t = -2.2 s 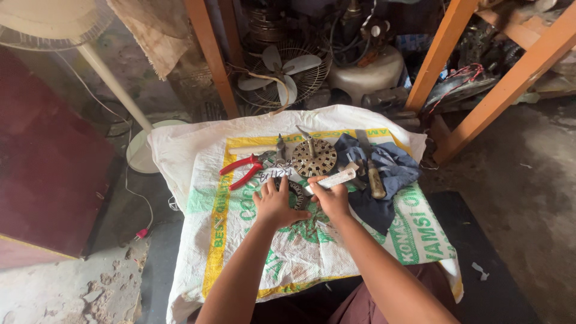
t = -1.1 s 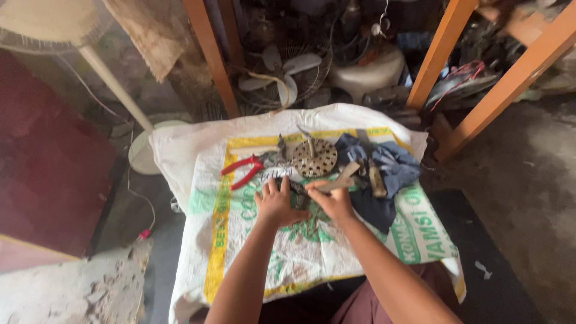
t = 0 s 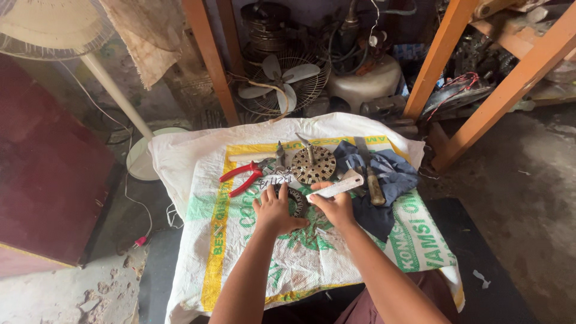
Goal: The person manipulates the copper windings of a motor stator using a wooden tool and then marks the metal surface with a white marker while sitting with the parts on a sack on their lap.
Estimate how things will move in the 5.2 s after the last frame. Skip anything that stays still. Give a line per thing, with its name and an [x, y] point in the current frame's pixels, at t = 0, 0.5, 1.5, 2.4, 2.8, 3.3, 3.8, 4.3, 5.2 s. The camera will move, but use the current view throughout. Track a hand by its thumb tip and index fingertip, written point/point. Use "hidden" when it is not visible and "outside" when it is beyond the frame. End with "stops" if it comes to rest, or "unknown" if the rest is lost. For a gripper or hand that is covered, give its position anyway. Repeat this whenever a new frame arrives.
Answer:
flat metal strip tool: [335, 188] [330, 191] [321, 195] [327, 192] [320, 182] [321, 184] [326, 185] [330, 188] [330, 196]
right hand: [311, 198]/[313, 190] [308, 202]/[308, 194] [303, 203]/[303, 199] [306, 199]/[307, 195] [301, 197]/[307, 196] stops

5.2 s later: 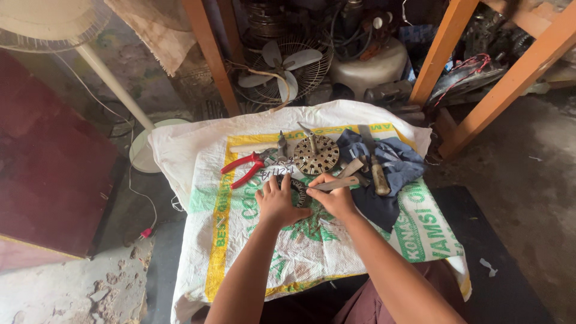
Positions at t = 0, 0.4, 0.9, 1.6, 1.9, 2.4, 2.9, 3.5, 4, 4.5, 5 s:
flat metal strip tool: [333, 184] [331, 185] [331, 186] [330, 186] [329, 187] [324, 182] [326, 182] [338, 171] [334, 173] [333, 174] [328, 175]
left hand: [310, 215]/[284, 172] [298, 198]/[294, 182] [295, 200]/[294, 187] [294, 198]/[292, 191] [290, 195]/[289, 189] [288, 196]/[289, 187] [287, 197]/[290, 186] [287, 197]/[289, 189] [287, 196]/[288, 191] [286, 197]/[288, 191] [289, 197]/[293, 190]
right hand: [308, 191]/[312, 187] [308, 188]/[310, 186] [309, 192]/[309, 188] [308, 194]/[309, 189] [307, 195]/[307, 191] [303, 194]/[304, 190] [305, 193]/[305, 188] [324, 174]/[324, 173] [317, 182]/[318, 180] [317, 183]/[317, 181] [313, 183]/[314, 183]

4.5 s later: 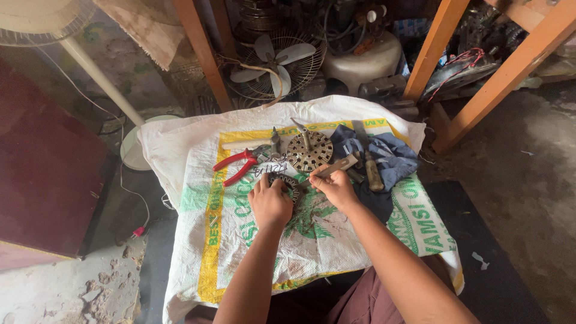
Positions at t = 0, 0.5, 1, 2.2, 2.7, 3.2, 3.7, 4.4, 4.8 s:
flat metal strip tool: [328, 171] [323, 172] [319, 170] [324, 171] [324, 173] [322, 171] [311, 167] [301, 164] [300, 176]
right hand: [312, 180]/[312, 178] [308, 181]/[309, 180] [304, 181]/[305, 180] [308, 180]/[309, 179] [314, 180]/[314, 174] [309, 183]/[312, 172] [301, 179]/[307, 164] [295, 182]/[298, 179] [294, 190]/[297, 185]

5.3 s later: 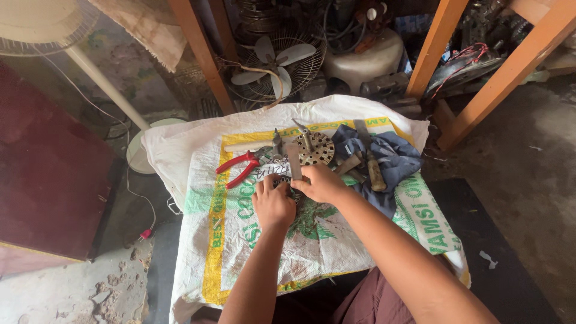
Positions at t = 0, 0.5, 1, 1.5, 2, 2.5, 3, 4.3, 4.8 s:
flat metal strip tool: [294, 165] [301, 178] [300, 185] [295, 179] [300, 176] [323, 157] [330, 173] [329, 182] [330, 173]
left hand: [284, 196]/[287, 188] [285, 196]/[285, 185] [286, 193]/[278, 170] stops
right hand: [292, 185]/[299, 181] [295, 194]/[296, 188] [294, 194]/[302, 191] [293, 193]/[304, 193] [291, 183]/[295, 181] [320, 154]/[319, 152] [316, 179]/[322, 172] [312, 184]/[319, 181] [312, 178]/[317, 174]

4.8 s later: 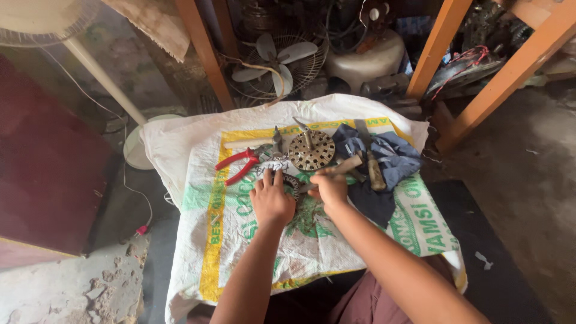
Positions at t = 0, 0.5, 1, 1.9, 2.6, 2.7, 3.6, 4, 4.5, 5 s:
flat metal strip tool: [331, 173] [327, 176] [330, 175] [327, 177] [323, 180] [323, 180] [309, 179] [332, 172] [323, 177] [326, 177]
left hand: [284, 196]/[277, 170] [286, 195]/[278, 170] [286, 195]/[278, 170] [286, 195]/[277, 168] [286, 195]/[279, 170] [286, 195]/[279, 170] [287, 194]/[278, 170] [286, 190]/[281, 174] [290, 188]/[287, 185] [290, 189]/[286, 185]
right hand: [313, 177]/[318, 174] [312, 180]/[318, 170] [308, 183]/[310, 179] [307, 186]/[312, 182] [300, 188]/[307, 186] [300, 188]/[306, 187] [295, 188]/[300, 185] [311, 179]/[315, 174] [304, 186]/[308, 183] [304, 185]/[309, 184]

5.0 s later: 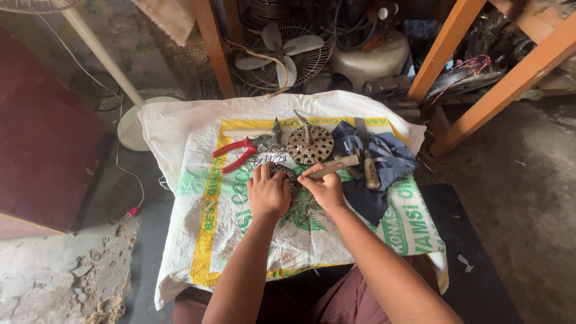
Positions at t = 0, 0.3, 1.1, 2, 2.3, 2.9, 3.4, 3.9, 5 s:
dark ring-shaped motor stator: [281, 181] [280, 181] [281, 182] [280, 181] [280, 182] [280, 182] [281, 182] [281, 183] [284, 165]
left hand: [286, 180]/[283, 177] [286, 181]/[282, 177] [282, 184]/[274, 163] [282, 185]/[276, 164] [283, 186]/[276, 163] [290, 179]/[286, 181] [304, 202]/[290, 181] [304, 202]/[291, 185] [287, 167]/[284, 165]
right hand: [300, 178]/[305, 177] [301, 178]/[306, 177] [299, 178]/[305, 178] [303, 173]/[307, 171] [305, 172]/[307, 169] [305, 173]/[307, 171] [306, 171]/[309, 169] [309, 170]/[312, 168] [307, 178]/[307, 168]

